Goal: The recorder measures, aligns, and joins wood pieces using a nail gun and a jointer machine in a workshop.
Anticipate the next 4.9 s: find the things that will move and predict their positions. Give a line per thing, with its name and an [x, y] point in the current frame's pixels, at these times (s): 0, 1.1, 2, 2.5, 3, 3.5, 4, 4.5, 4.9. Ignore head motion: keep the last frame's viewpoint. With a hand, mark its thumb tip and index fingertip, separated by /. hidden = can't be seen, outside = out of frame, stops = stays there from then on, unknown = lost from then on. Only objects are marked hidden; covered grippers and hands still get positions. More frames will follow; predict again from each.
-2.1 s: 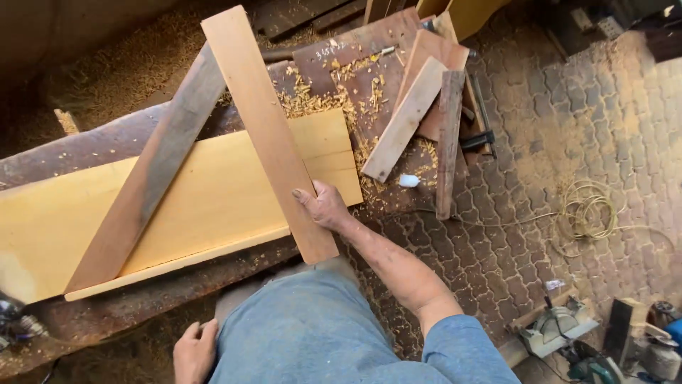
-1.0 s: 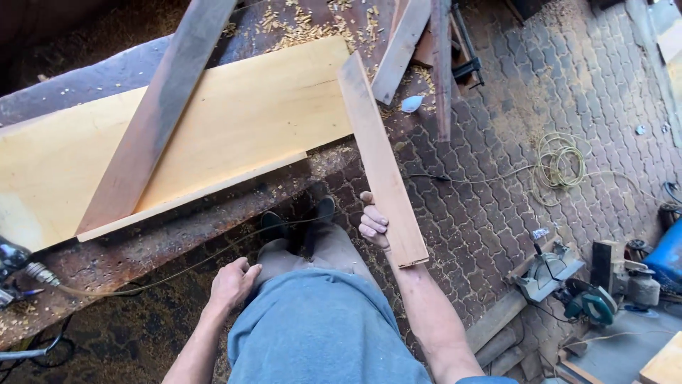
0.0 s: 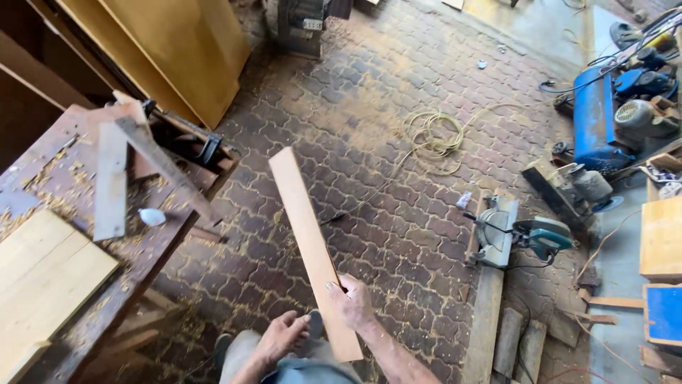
long light reddish plank: [314, 254] [340, 81] outside outside outside outside hidden hidden hidden
red tape measure: hidden hidden outside outside outside outside [308, 44] [212, 103] [92, 171]
left hand: [306, 318]/[301, 328] [342, 106]/[337, 114] outside/[330, 7] [304, 4]/[306, 18] [344, 89]/[345, 103] [354, 112]/[356, 119] [351, 147]/[354, 157] [336, 155]/[346, 161] [327, 155]/[335, 153]
right hand: [328, 286]/[329, 285] [385, 148]/[381, 152] [391, 27]/[390, 33] outside outside [336, 2]/outside [316, 50]/[298, 54] [222, 101]/[202, 108] [100, 165]/[78, 165]

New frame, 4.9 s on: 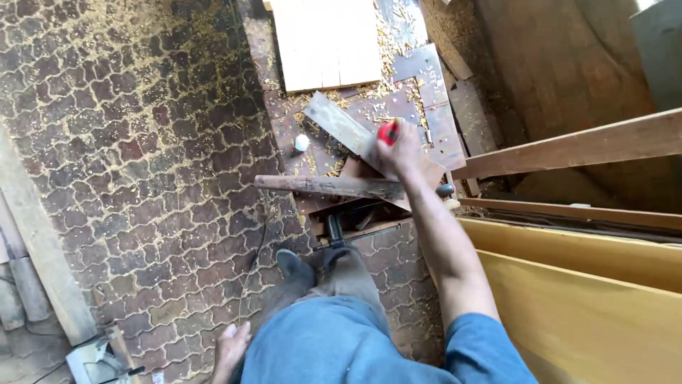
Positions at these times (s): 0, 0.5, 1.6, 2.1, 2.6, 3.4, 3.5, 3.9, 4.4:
red tape measure: [388, 133] [398, 116] stops
short pale greyish plank: [350, 130] [362, 130] [272, 144] [274, 52] outside outside outside outside outside
left hand: [249, 320]/[247, 328] [252, 321]/[249, 330] [175, 274]/[168, 279] unknown
right hand: [379, 144]/[393, 129] [358, 146]/[369, 114] [263, 154]/[259, 149] [269, 55]/[263, 57] outside outside outside outside outside

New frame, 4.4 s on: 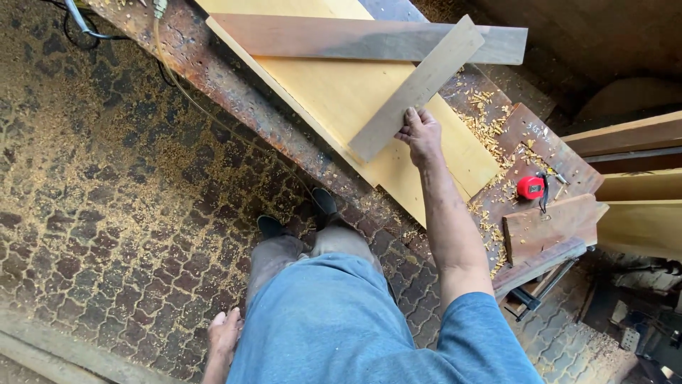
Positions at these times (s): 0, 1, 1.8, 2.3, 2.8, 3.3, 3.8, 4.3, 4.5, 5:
short pale greyish plank: [417, 89] [400, 97] [400, 97] [400, 97] [400, 97] [400, 97] [400, 95] [444, 111] [433, 137] [425, 140]
left hand: [238, 310]/[224, 313] [247, 279]/[243, 292] [241, 281]/[232, 279] [260, 213]/[255, 216] [262, 235]/[245, 235] [270, 240]/[265, 249] [271, 242]/[266, 250] [271, 239]/[265, 248] [274, 235]/[260, 237] [274, 234]/[260, 237]
right hand: [409, 107]/[404, 110] [391, 157]/[387, 162] [372, 252]/[375, 250] [395, 176]/[395, 186] [393, 173]/[393, 181] [424, 96]/[430, 94] [437, 69]/[434, 80] [485, 84]/[469, 84] [470, 107]/[454, 110] [458, 111]/[451, 115]

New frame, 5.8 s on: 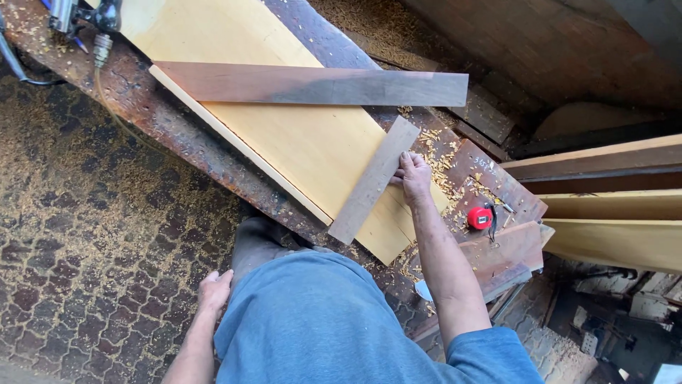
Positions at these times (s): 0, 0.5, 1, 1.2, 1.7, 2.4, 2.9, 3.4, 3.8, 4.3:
short pale greyish plank: [374, 180] [392, 190] [372, 177] [361, 172] [350, 162] [355, 167] [353, 186] [371, 197] [375, 192] [376, 192]
left hand: [231, 272]/[226, 276] [231, 273]/[219, 274] [233, 273]/[226, 278] [235, 275]/[221, 278] [238, 272]/[226, 276] [226, 257]/[214, 260] [223, 266]/[213, 269] [224, 268]/[217, 272] [225, 272]/[212, 273] [226, 272]/[211, 273]
right hand: [404, 152]/[399, 155] [408, 151]/[401, 149] [352, 160]/[374, 134] [344, 151]/[372, 124] [339, 151]/[369, 125] [343, 170]/[374, 144] [347, 190]/[362, 159] [357, 197]/[381, 170] [358, 190]/[389, 167] [361, 204]/[390, 180]

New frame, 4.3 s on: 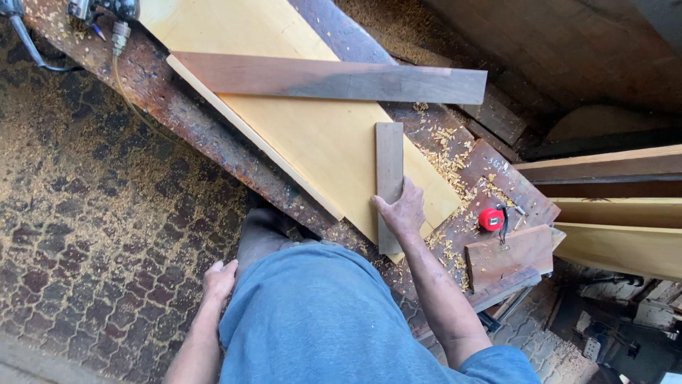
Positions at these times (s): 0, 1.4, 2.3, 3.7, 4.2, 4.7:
short pale greyish plank: [390, 188] [385, 177] [391, 181] [396, 167] [392, 160] [395, 156]
left hand: [235, 262]/[220, 262] [239, 260]/[231, 262] [238, 261]/[231, 264] [238, 260]/[230, 261] [240, 257]/[233, 261] [287, 197]/[284, 205]
right hand: [374, 199]/[405, 176] [366, 192]/[406, 168] [372, 191]/[413, 170] [379, 167]/[424, 165] [381, 177]/[417, 166] [381, 178]/[418, 163]

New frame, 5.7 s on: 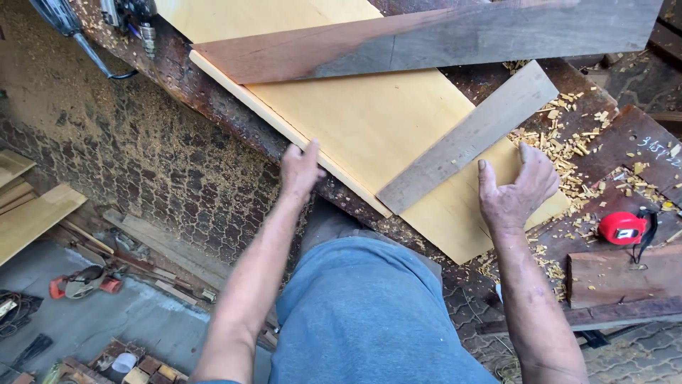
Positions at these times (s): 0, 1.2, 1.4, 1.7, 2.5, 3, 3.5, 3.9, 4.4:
short pale greyish plank: [467, 138] [439, 163] [441, 166] [472, 177] [494, 220] [473, 216] [472, 200] stops
two-tone plank joined at an angle to a pale strip: [416, 41] [387, 68] [384, 69] [390, 58] [393, 60] [370, 72] [388, 110] [384, 69] [379, 57]
left hand: [315, 142]/[312, 153] [289, 158]/[293, 165] [286, 162]/[295, 171] [285, 157]/[293, 166] [233, 96]/[258, 114] [245, 110]/[246, 113] [268, 142]/[265, 143] [245, 109]/[244, 109] [243, 111]/[230, 105]
right hand: [481, 168]/[521, 148] [413, 166]/[482, 151] [414, 170]/[476, 148] [454, 187]/[496, 161] [474, 218]/[521, 209] [452, 188]/[490, 159] [434, 82]/[453, 70] [352, 46]/[382, 39] [350, 41]/[378, 26]

